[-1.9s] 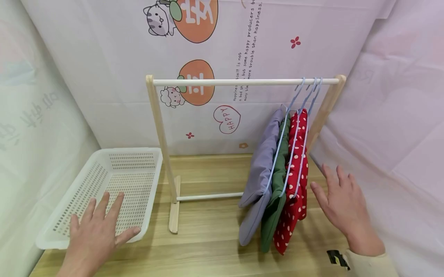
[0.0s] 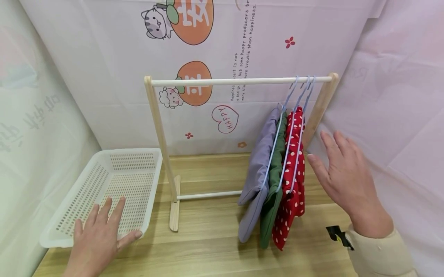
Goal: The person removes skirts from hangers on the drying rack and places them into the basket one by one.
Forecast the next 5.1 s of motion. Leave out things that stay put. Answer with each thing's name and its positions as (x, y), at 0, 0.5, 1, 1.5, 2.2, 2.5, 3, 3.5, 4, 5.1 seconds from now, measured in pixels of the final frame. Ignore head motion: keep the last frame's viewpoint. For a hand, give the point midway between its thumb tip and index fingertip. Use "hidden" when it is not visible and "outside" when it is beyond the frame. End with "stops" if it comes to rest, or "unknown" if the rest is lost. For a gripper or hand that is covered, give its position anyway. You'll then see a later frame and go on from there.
left hand: (136, 214) (136, 214) (138, 214) (141, 210) (145, 200) (148, 197) (157, 185) (161, 175) (166, 166) (177, 160)
right hand: (321, 144) (314, 139) (301, 135) (290, 133) (284, 134) (284, 135) (284, 137) (280, 137) (277, 138) (276, 141)

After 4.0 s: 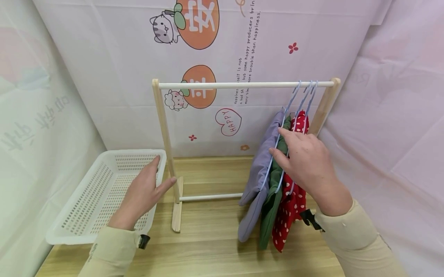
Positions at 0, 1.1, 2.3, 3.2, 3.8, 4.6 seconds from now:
left hand: (170, 166) (181, 161) stops
right hand: (279, 140) (279, 143) (280, 143) (284, 133) (285, 128) (278, 125)

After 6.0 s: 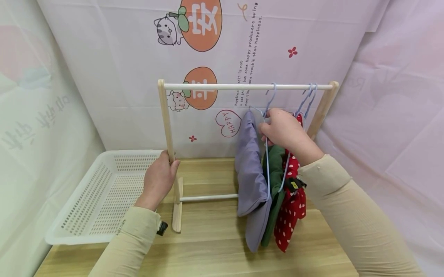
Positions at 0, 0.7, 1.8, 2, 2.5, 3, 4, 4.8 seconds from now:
lavender skirt: (253, 176) (246, 176) (239, 176) (237, 176) (235, 177) (231, 177) (225, 177) (223, 176)
light blue wire hanger: (266, 133) (258, 133) (249, 135) (249, 135) (245, 135) (241, 134) (235, 134) (232, 133)
right hand: (268, 120) (260, 122) (251, 122) (250, 122) (246, 124) (241, 124) (236, 125) (231, 123)

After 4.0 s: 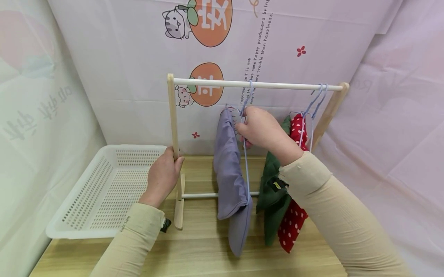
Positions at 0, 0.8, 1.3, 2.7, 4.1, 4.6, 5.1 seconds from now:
lavender skirt: (231, 175) (228, 175) (226, 175) (221, 177) (226, 177) stops
light blue wire hanger: (243, 132) (240, 131) (238, 132) (232, 132) (235, 132) stops
right hand: (244, 123) (240, 121) (239, 123) (233, 123) (235, 118) stops

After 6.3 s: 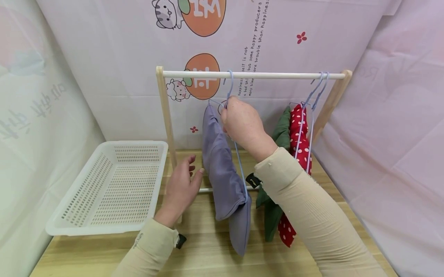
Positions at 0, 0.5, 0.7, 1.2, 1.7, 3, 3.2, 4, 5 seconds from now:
left hand: (203, 162) (206, 167) (206, 170) (209, 173) (212, 174) (213, 175) (214, 176) (211, 180) (211, 180)

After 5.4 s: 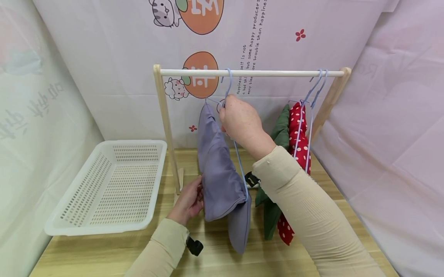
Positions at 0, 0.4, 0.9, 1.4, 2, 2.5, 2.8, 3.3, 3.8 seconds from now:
left hand: (209, 178) (207, 177) (203, 171) (197, 167) (194, 165) (195, 165) (197, 164) (200, 160) (196, 159)

